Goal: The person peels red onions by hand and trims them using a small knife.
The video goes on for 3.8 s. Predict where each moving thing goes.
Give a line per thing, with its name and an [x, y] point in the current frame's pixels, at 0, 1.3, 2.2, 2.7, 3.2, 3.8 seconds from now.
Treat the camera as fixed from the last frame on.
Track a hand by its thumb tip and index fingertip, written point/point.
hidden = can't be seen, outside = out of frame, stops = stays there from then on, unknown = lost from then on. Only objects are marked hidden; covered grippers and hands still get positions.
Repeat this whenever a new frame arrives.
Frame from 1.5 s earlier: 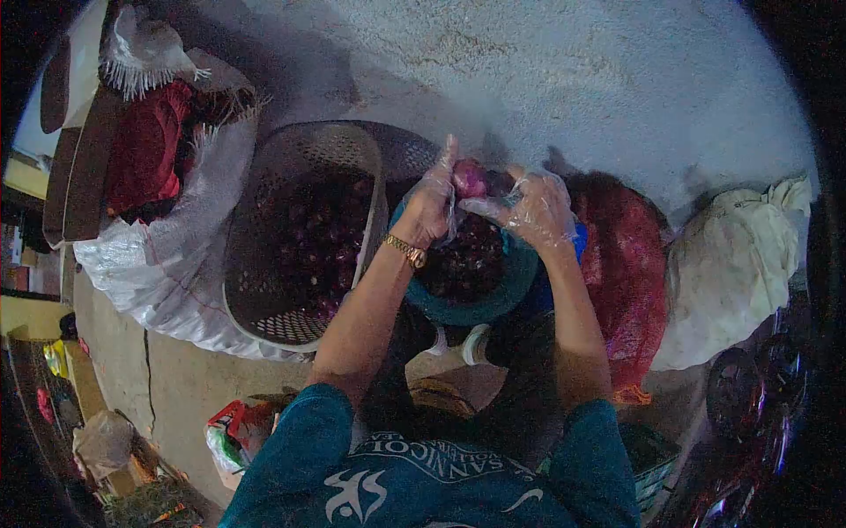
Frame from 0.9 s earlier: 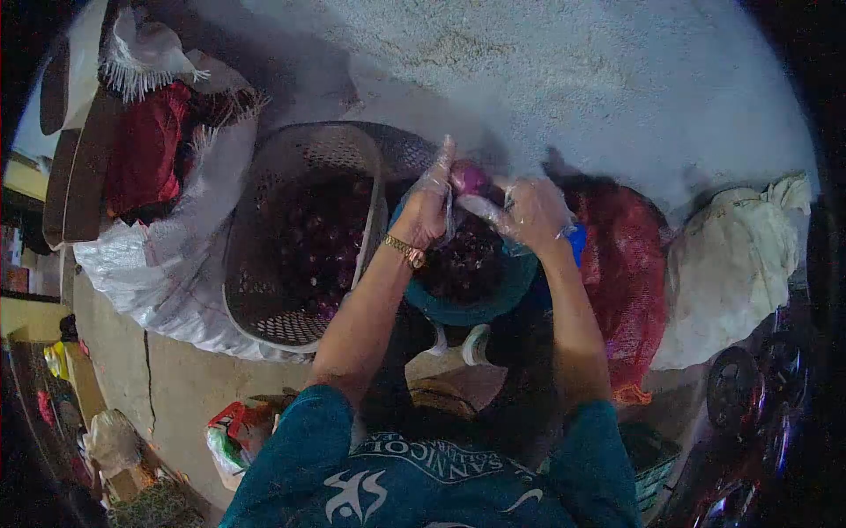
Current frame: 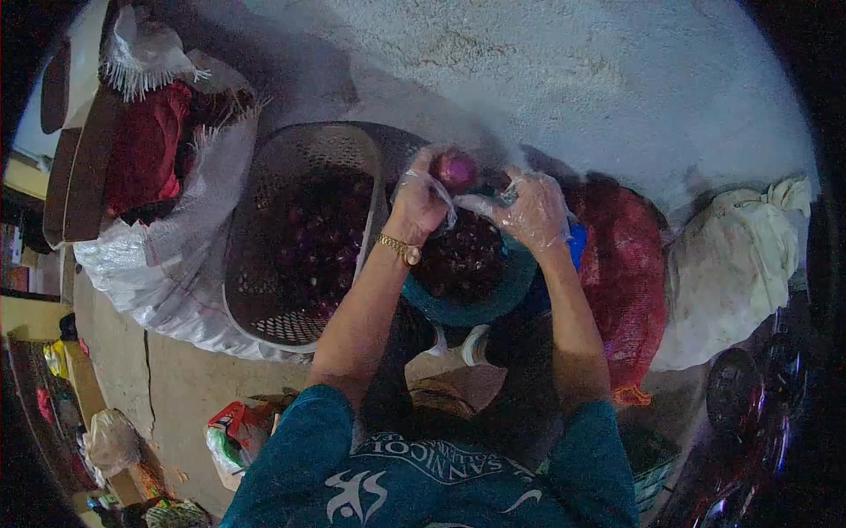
small knife: [494, 181] [493, 188] [502, 180] [492, 193] [483, 208] [499, 178]
left hand: [433, 145]/[452, 147] [459, 156]/[474, 155] [456, 142]/[483, 161] [450, 140]/[478, 157] [415, 129]/[445, 140] [437, 142]/[482, 161]
right hand: [475, 206]/[508, 173] [475, 195]/[500, 192] [480, 200]/[514, 176] [474, 205]/[501, 198] [464, 223]/[501, 215] [473, 207]/[511, 169]

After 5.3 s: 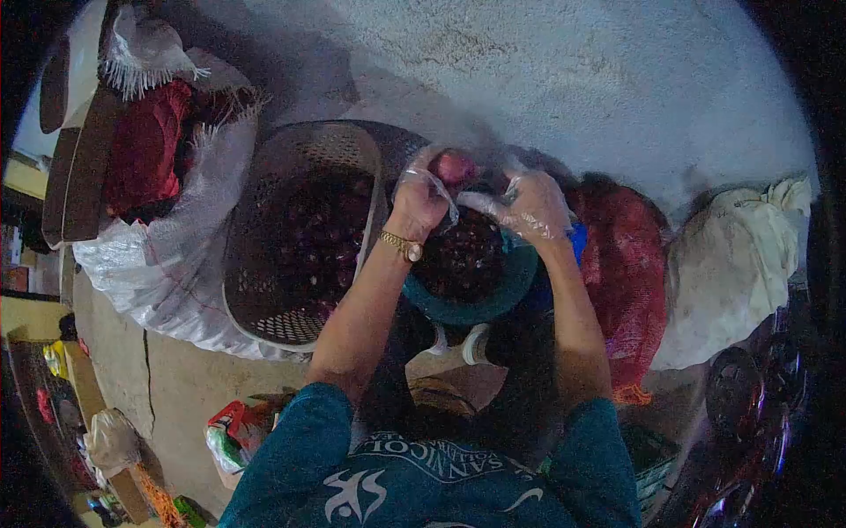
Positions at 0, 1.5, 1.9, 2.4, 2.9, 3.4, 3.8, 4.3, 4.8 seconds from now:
red onion: [453, 168] [464, 174] [451, 164] [450, 147] [461, 153] [475, 165] [475, 163] [457, 152] [475, 163]
small knife: [492, 180] [493, 186] [484, 210] [481, 214] [500, 171] [505, 170] [501, 175] [485, 203] [506, 169]
left hand: [434, 141]/[454, 147] [444, 141]/[471, 152] [427, 135]/[456, 146] [422, 130]/[450, 137] [433, 135]/[452, 154] [453, 149]/[476, 158] [454, 145]/[478, 155] [429, 131]/[446, 153] [445, 140]/[468, 160]
right hand: [474, 203]/[506, 181] [481, 195]/[504, 197] [468, 228]/[496, 219] [467, 227]/[502, 221] [488, 190]/[521, 167] [481, 186]/[520, 166] [483, 183]/[510, 179] [471, 219]/[499, 206] [478, 188]/[518, 165]

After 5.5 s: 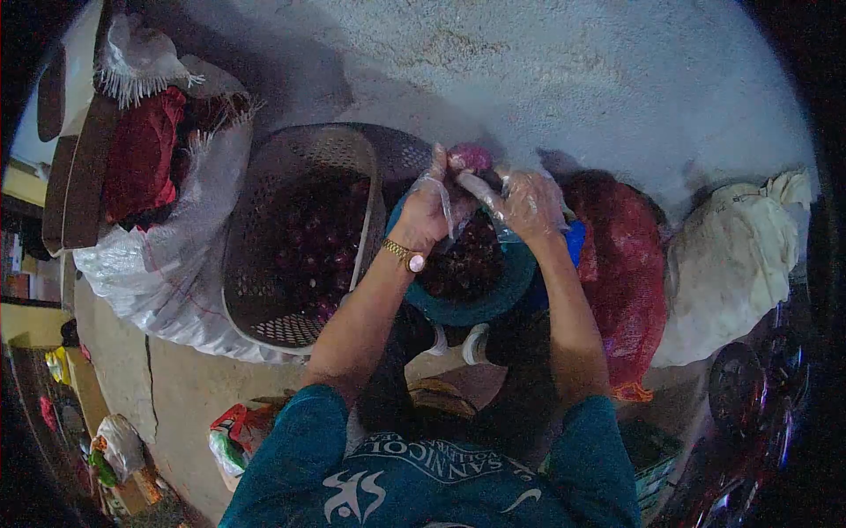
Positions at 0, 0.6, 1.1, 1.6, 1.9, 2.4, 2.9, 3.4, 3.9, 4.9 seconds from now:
left hand: [431, 147]/[452, 162] [428, 140]/[453, 159] [452, 145]/[475, 159] [449, 145]/[480, 157] [435, 141]/[466, 156] [451, 142]/[475, 157] [451, 144]/[472, 143] [460, 148]/[475, 148] [455, 147]/[472, 145] [448, 140]/[473, 155]
right hand: [479, 189]/[500, 174] [471, 199]/[504, 175] [478, 180]/[518, 160] [483, 183]/[507, 169] [471, 205]/[496, 191] [476, 189]/[513, 162] [474, 194]/[512, 165] [474, 194]/[510, 171] [474, 194]/[503, 183] [475, 197]/[508, 171]

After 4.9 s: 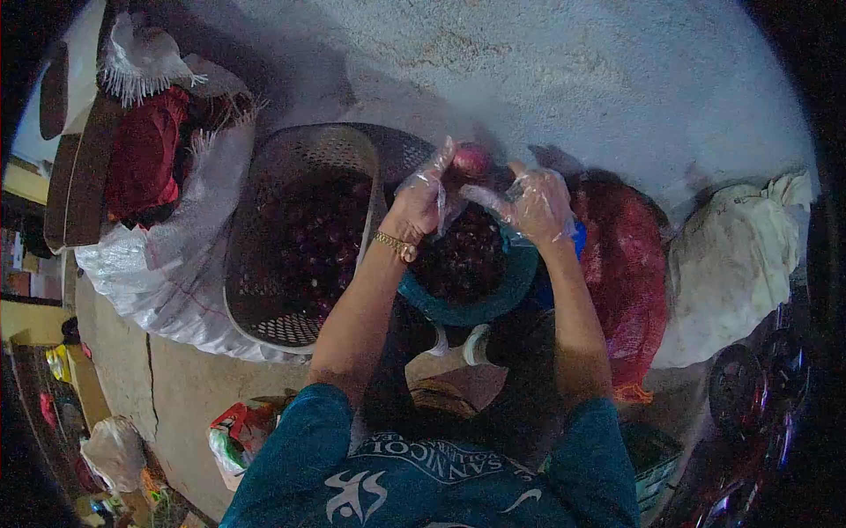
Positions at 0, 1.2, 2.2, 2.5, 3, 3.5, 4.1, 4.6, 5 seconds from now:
small knife: [501, 174] [486, 191] [497, 175] [485, 189] [503, 168] [504, 171] [499, 175] [492, 190] [496, 189]
right hand: [475, 197]/[509, 172] [470, 208]/[494, 185] [474, 189]/[509, 178] [465, 205]/[498, 179] [477, 187]/[518, 158] [485, 183]/[517, 163] [480, 186]/[508, 171] [471, 201]/[495, 185] [478, 200]/[504, 191]

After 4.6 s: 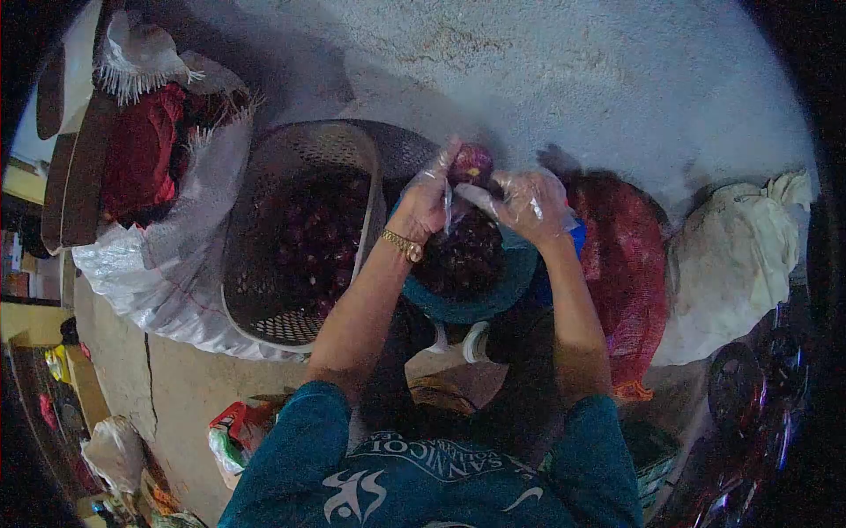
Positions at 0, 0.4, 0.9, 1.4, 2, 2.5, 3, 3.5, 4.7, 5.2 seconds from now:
red onion: [472, 164] [462, 161] [468, 162] [472, 163] [473, 162] [466, 158] [456, 155] [459, 161] [469, 168] [469, 176]
small knife: [492, 187] [495, 186] [502, 170] [500, 170] [498, 170] [491, 179] [495, 174] [498, 169] [493, 180] [492, 183]
left hand: [457, 140]/[478, 156] [439, 135]/[473, 152] [446, 137]/[477, 152] [453, 142]/[479, 156] [451, 136]/[478, 154] [443, 138]/[475, 152] [425, 136]/[461, 143] [440, 133]/[469, 143] [455, 138]/[472, 150] [464, 143]/[479, 152]
right hand: [470, 198]/[495, 182] [477, 197]/[504, 188] [474, 190]/[515, 163] [480, 186]/[512, 161] [484, 185]/[510, 161] [476, 191]/[500, 176] [492, 175]/[519, 188] [479, 196]/[515, 160] [485, 192]/[502, 183] [484, 200]/[503, 192]

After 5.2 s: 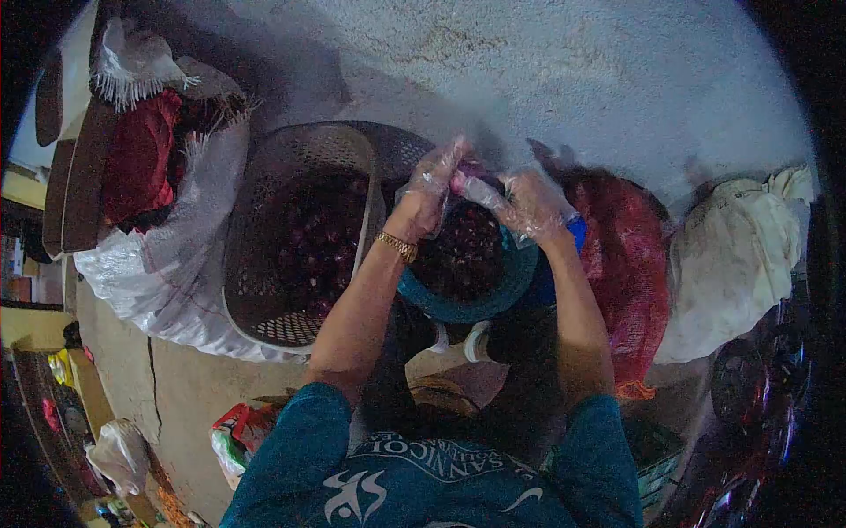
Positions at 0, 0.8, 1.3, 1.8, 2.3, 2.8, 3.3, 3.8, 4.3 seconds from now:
red onion: [467, 176] [458, 177] [462, 176] [453, 173] [432, 162] [440, 159] [466, 173] [466, 174] [460, 168]
small knife: [490, 182] [489, 176] [490, 181] [478, 199] [483, 191] [488, 183] [497, 170] [495, 173] [486, 189]
left hand: [461, 142]/[476, 151] [440, 131]/[474, 158] [438, 130]/[478, 159] [418, 137]/[467, 160] [403, 144]/[440, 144] [409, 141]/[451, 144] [436, 135]/[481, 160] [445, 132]/[487, 165] [434, 132]/[477, 162]
right hand: [483, 199]/[501, 191] [471, 204]/[500, 167] [467, 202]/[495, 173] [467, 217]/[483, 188] [490, 194]/[493, 179] [473, 204]/[505, 173] [476, 194]/[512, 162] [477, 193]/[507, 168] [469, 208]/[493, 182]

